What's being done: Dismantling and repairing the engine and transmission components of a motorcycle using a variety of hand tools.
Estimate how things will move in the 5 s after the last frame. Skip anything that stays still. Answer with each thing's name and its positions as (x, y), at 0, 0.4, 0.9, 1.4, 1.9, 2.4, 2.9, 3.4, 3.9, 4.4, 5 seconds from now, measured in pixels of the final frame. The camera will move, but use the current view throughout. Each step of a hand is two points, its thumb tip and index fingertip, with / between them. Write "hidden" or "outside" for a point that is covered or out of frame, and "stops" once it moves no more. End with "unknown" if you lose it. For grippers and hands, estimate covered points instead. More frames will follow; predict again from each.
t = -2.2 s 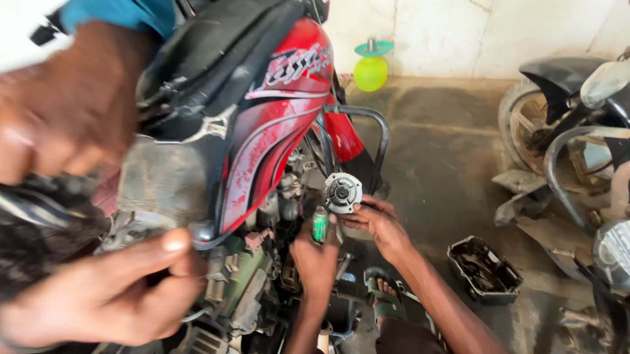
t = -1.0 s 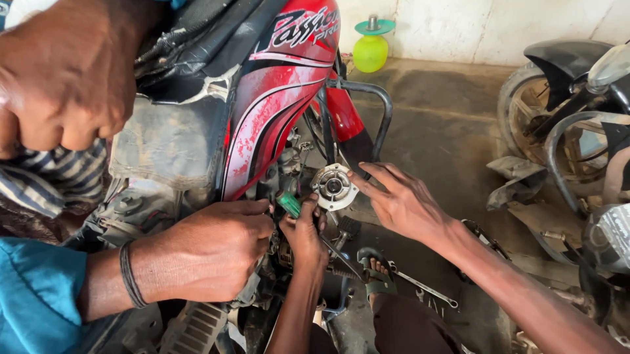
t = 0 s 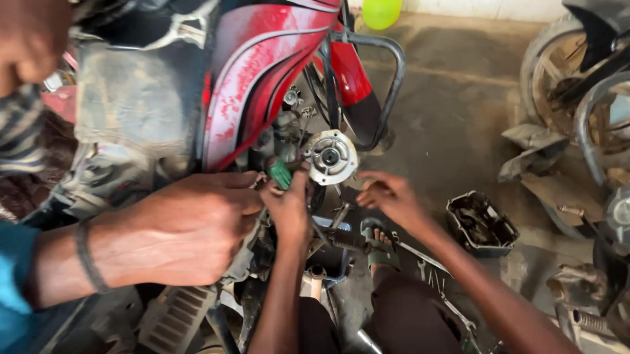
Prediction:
round silver metal cover: (330, 157) (322, 158) (328, 156) (378, 160) (453, 285) (455, 280) (454, 282) (474, 277) stops
green-handled screwdriver: (287, 185) (288, 181) (299, 176) (346, 173) (340, 182) (340, 179) (341, 180) (374, 175) (453, 242) (444, 317) (437, 314)
left hand: (305, 168)/(305, 173) (294, 168)/(292, 163) (299, 168)/(296, 166) (333, 166)/(332, 168) (346, 171)/(342, 172) (352, 167)/(349, 169) (348, 170)/(344, 171) (353, 183)/(350, 180) (405, 259)/(385, 208) (327, 229)/(326, 196) (311, 232)/(305, 217)
right hand: (371, 191)/(360, 175) (329, 204)/(323, 183) (363, 175)/(345, 176) (391, 175)/(379, 179) (460, 297)/(457, 300) (456, 291)/(453, 292) (453, 294)/(450, 294) (466, 251)/(435, 236) (428, 270)/(424, 271) (436, 345)/(435, 345) (424, 338)/(426, 337)

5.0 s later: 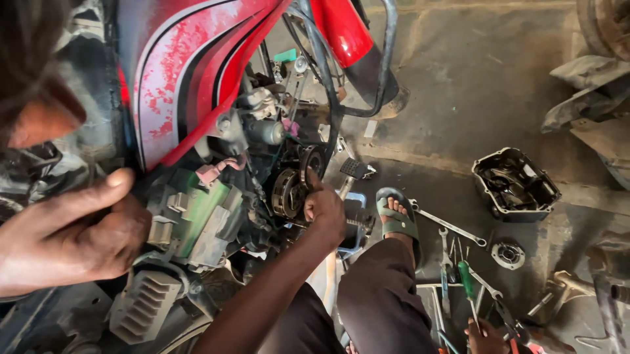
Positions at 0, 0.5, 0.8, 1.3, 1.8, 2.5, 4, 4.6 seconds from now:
green-handled screwdriver: (470, 293) (488, 297) (497, 323) stops
left hand: (326, 209)/(320, 195) (365, 238)/(352, 231) (364, 232)/(356, 205) (362, 231)/(351, 210) (358, 230)/(352, 207) (358, 219)/(354, 201) (293, 160)/(299, 154) (295, 165)/(298, 156)
right hand: (470, 319)/(473, 319) (480, 327)/(479, 331) (485, 324)/(475, 336) (489, 342)/(494, 345) (616, 297)/outside (439, 300)/(460, 248) (467, 260)/(463, 256) (312, 177)/(329, 148)

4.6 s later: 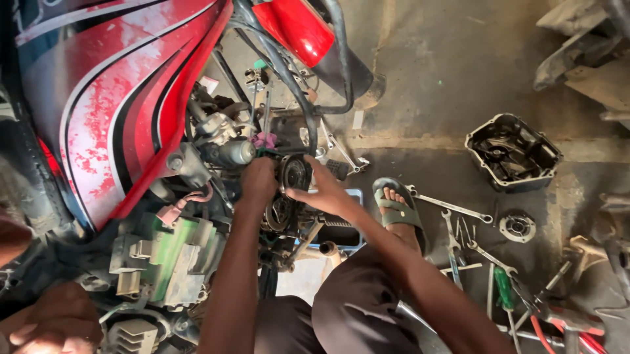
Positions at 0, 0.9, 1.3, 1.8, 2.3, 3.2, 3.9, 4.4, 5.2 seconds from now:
left hand: (274, 180)/(275, 171) (267, 180)/(268, 171) (259, 179)/(267, 173) (266, 182)/(263, 175) (266, 185)/(265, 179) (250, 185)/(254, 168) (281, 197)/(275, 191) (258, 190)/(258, 171) (268, 186)/(267, 185)
right hand: (289, 192)/(302, 157) (270, 186)/(293, 150) (276, 208)/(281, 154) (272, 196)/(286, 155) (272, 195)/(286, 159) (274, 207)/(280, 158) (282, 207)/(280, 162) (275, 191)/(288, 157) (278, 200)/(283, 160)

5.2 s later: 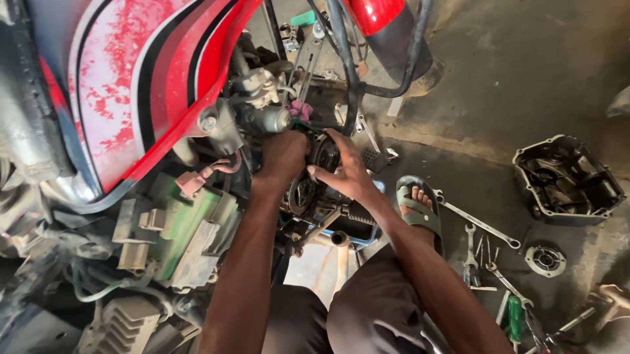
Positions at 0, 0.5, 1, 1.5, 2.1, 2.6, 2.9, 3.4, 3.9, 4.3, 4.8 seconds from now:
slim blue steel chisel: (466, 277) (466, 277) (466, 277) (466, 277) (466, 277) (466, 277) (466, 277) (466, 277) (466, 277) (466, 289) (473, 233)
left hand: (300, 154)/(299, 153) (305, 151)/(309, 152) (303, 162)/(313, 151) (297, 161)/(298, 160) (410, 197)/(409, 166) (387, 205)/(376, 178) (391, 211)/(377, 184) (376, 206)/(364, 178) (371, 205)/(359, 176) (370, 213)/(354, 185) (430, 235)/(416, 200)
right hand: (310, 173)/(326, 130) (310, 172)/(327, 130) (309, 170)/(328, 130) (309, 169)/(329, 130) (429, 177)/(408, 178) (523, 261)/(520, 258) (518, 262)/(514, 262) (537, 324)/(535, 317) (487, 323)/(496, 318) (461, 297)/(471, 296) (470, 256)/(473, 249)

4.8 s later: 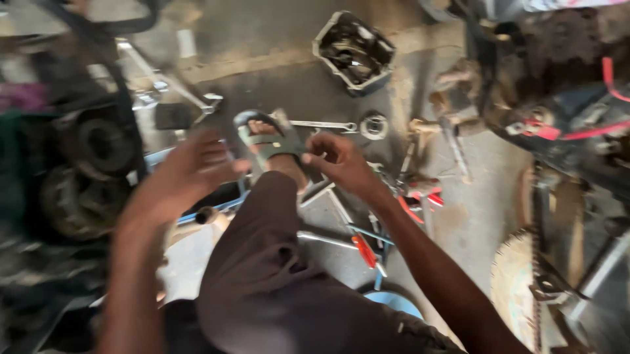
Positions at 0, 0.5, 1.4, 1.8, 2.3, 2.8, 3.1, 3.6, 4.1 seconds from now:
hammer with red-marked head: (421, 187) (421, 187) (418, 171) (404, 175) (418, 176) (391, 168) (373, 167) (362, 150) (131, 110)
slim blue steel chisel: (290, 135) (195, 137) (125, 121) (115, 121) (145, 123) (119, 125) (113, 121) (97, 111) (80, 110)
left hand: (243, 162)/(221, 133) (207, 121)/(196, 127) (176, 98)/(159, 103) (158, 95)/(147, 91) (176, 117)/(171, 86) (153, 114)/(140, 93) (139, 102)/(129, 92) (117, 89)/(114, 98) (116, 94)/(96, 81)
right hand: (310, 157)/(310, 149) (375, 175)/(376, 170) (419, 204)/(422, 211) (410, 207)/(418, 213) (421, 211)/(428, 218) (399, 201)/(402, 198) (383, 194)/(388, 197) (376, 183)/(382, 191) (241, 116)/(243, 82)

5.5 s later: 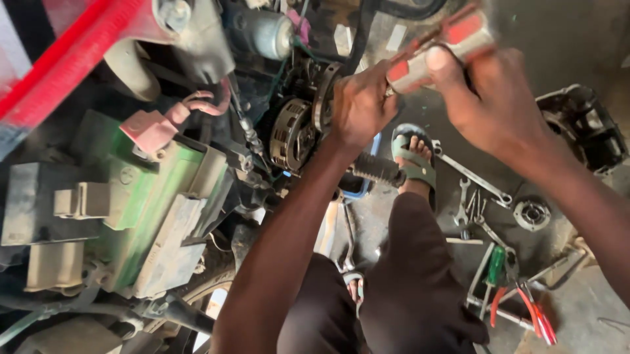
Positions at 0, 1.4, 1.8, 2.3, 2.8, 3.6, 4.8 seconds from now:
hammer with red-marked head: (441, 49) (487, 25) (475, 27) outside outside outside (539, 137)
slim blue steel chisel: (376, 94) (369, 90) (374, 86) (377, 88) (372, 95) (364, 90) (377, 95)
left hand: (393, 89)/(390, 60) (385, 76)/(386, 48) (391, 75)/(389, 54) (388, 73)/(387, 65) (383, 80)/(384, 67) (374, 68)/(373, 72) (414, 76)/(403, 60)
right hand: (439, 58)/(434, 60) (440, 57)/(432, 54) (491, 29)/(486, 34) (563, 15)/(514, 43) (407, 72)/(419, 72) (401, 62)/(397, 58) (536, 134)/(520, 127)

